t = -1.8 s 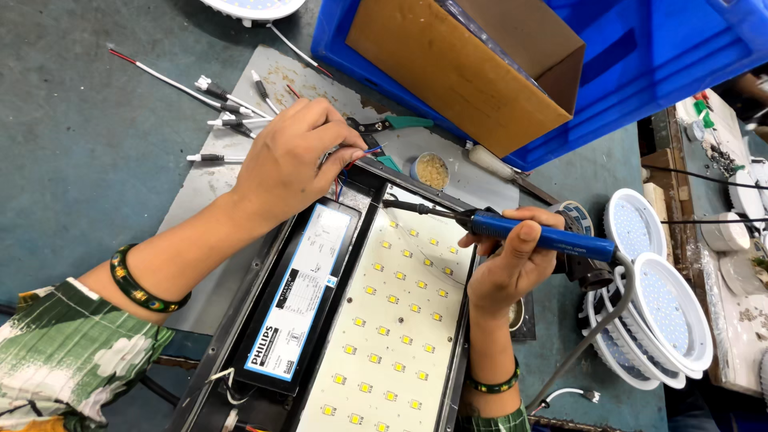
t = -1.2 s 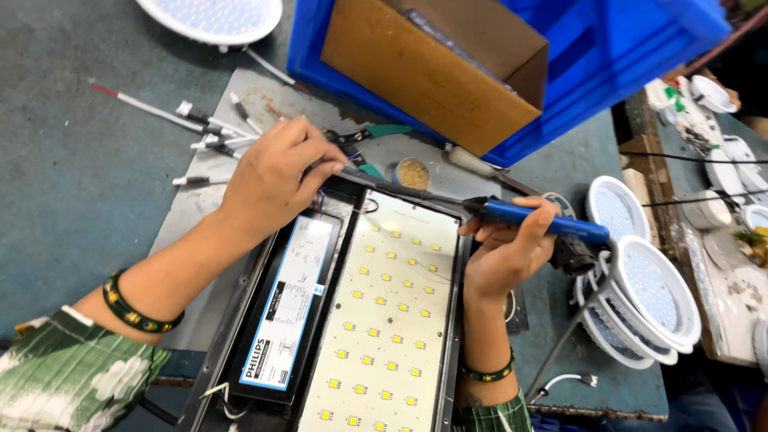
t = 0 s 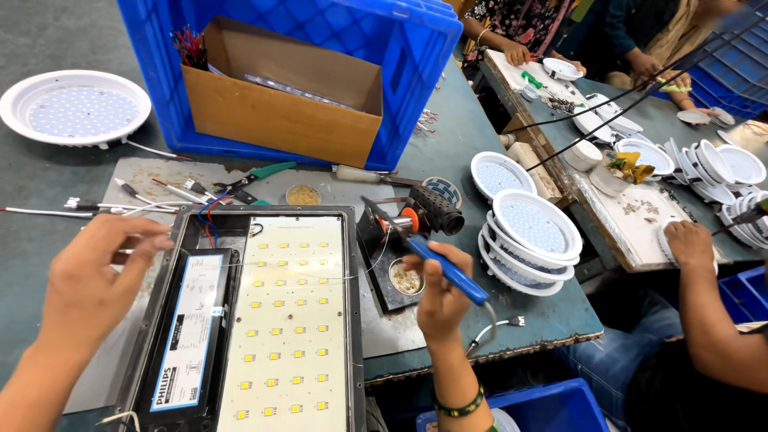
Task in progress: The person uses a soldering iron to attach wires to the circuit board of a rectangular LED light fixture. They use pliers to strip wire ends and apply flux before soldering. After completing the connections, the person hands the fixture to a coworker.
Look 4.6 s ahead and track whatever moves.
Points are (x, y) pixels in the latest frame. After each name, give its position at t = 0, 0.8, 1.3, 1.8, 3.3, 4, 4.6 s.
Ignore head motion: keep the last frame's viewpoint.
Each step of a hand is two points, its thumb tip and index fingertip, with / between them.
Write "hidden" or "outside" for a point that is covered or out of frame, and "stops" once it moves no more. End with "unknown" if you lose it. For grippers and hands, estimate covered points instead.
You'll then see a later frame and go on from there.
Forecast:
blue soldering iron: (426, 252) (418, 243) (495, 237) (381, 194) (363, 202) (360, 203) (355, 204)
thin silver solder wire: (294, 280) (295, 263) (300, 269) (298, 260) stops
left hand: (161, 238)/(162, 231) (186, 243)/(180, 236) (217, 221)/(221, 213) (235, 218)/(232, 210) (238, 222)/(234, 217) (242, 225)/(237, 222) (244, 226)/(239, 223)
right hand: (432, 267)/(434, 250) (418, 252)/(426, 237) (525, 259)/(511, 237) (407, 185)/(398, 187) (383, 184)/(371, 196) (377, 185)/(367, 197) (371, 187)/(362, 198)

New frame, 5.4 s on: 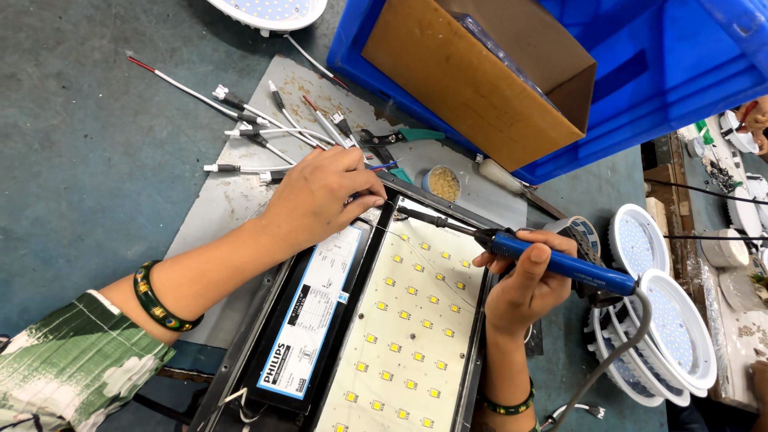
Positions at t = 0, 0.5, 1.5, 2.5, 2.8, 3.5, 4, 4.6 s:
right hand: (544, 251)/(525, 239) (527, 257)/(519, 241) (529, 255)/(519, 240) (504, 244)/(504, 231) (536, 254)/(528, 238) (545, 247)/(528, 235) (536, 245)/(521, 235) (538, 246)/(523, 234)

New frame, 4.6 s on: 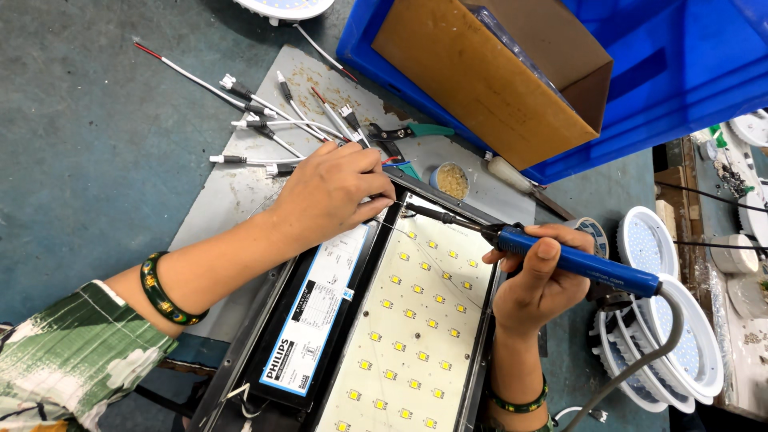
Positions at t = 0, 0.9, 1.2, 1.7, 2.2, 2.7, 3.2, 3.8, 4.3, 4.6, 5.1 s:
blue soldering iron: (528, 246) (515, 253) (531, 250) (526, 248) (527, 247) (528, 248) (549, 250) (520, 234) (525, 233) (538, 249) (529, 246)
thin silver solder wire: (426, 253) (428, 256) (431, 257) (429, 257) (429, 255) (430, 255) (432, 257) (440, 264) (447, 270) (451, 274) (442, 265)
right hand: (550, 247)/(533, 234) (521, 254)/(520, 238) (551, 251)/(537, 236) (542, 249)/(530, 236) (549, 250)/(533, 236) (544, 248)/(531, 236) (581, 257)/(557, 237) (563, 238)/(546, 230) (568, 229)/(547, 227) (572, 249)/(547, 240) (561, 246)/(539, 237)

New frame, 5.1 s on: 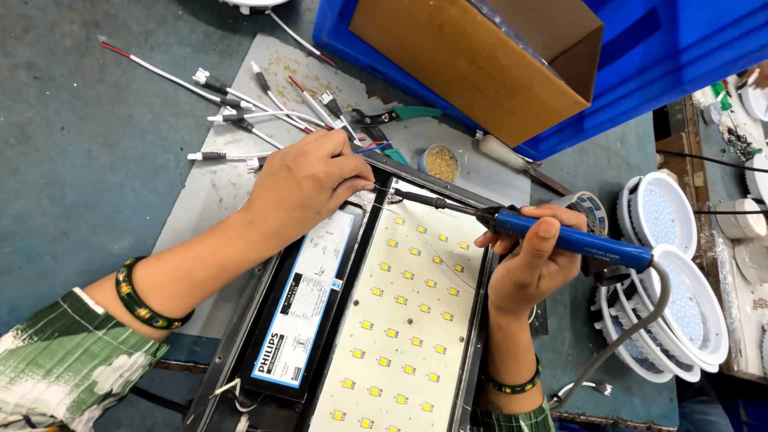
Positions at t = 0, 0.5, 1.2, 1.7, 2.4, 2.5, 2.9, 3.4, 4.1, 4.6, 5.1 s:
blue soldering iron: (520, 226) (516, 225) (517, 226) (520, 227) (514, 227) (513, 227) (516, 228) (515, 228) (511, 228) (520, 220) (521, 210)
left hand: (370, 185)/(361, 179) (370, 186)/(360, 180) (371, 188)/(361, 180) (368, 181)/(359, 175) (370, 194)/(363, 187) (371, 194)/(363, 187) (371, 193)/(363, 187) (371, 194)/(364, 187) (371, 192)/(364, 187) (359, 197)/(361, 193) (364, 189)/(361, 184)
right hand: (552, 223)/(531, 215) (546, 222)/(526, 216) (545, 224)/(526, 216) (553, 228)/(531, 216) (544, 228)/(522, 217) (542, 227)/(522, 217) (555, 229)/(532, 216) (549, 225)/(526, 215) (535, 226)/(516, 217) (543, 215)/(524, 205) (564, 209)/(539, 203)

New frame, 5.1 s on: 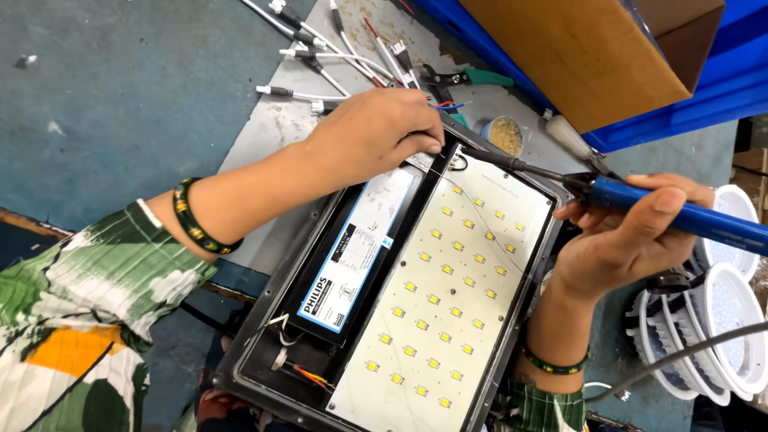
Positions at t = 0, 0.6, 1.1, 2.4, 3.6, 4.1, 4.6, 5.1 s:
right hand: (676, 200)/(634, 191) (686, 194)/(630, 190) (657, 185)/(613, 187) (645, 187)/(604, 189) (650, 186)/(609, 188) (646, 191)/(607, 189) (650, 192)/(611, 191) (638, 195)/(602, 191)

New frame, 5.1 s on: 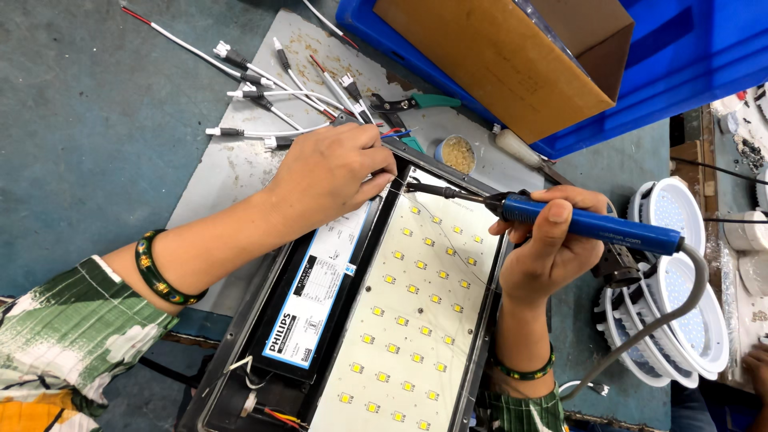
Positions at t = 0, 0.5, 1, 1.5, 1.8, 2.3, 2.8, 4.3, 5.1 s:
blue soldering iron: (539, 214) (537, 213) (544, 216) (596, 212) (710, 321) (667, 403) outside (641, 356) (653, 330)
left hand: (389, 178)/(382, 171) (390, 177)/(385, 169) (387, 172)/(379, 166) (389, 169)/(384, 162) (391, 140)/(391, 133) outside unknown
right hand: (564, 207)/(539, 204) (564, 207)/(539, 204) (572, 211)/(546, 207) (649, 213)/(607, 204) outside/(734, 329) outside/(678, 414) outside (702, 401)/(661, 363) (677, 345)/(660, 333)

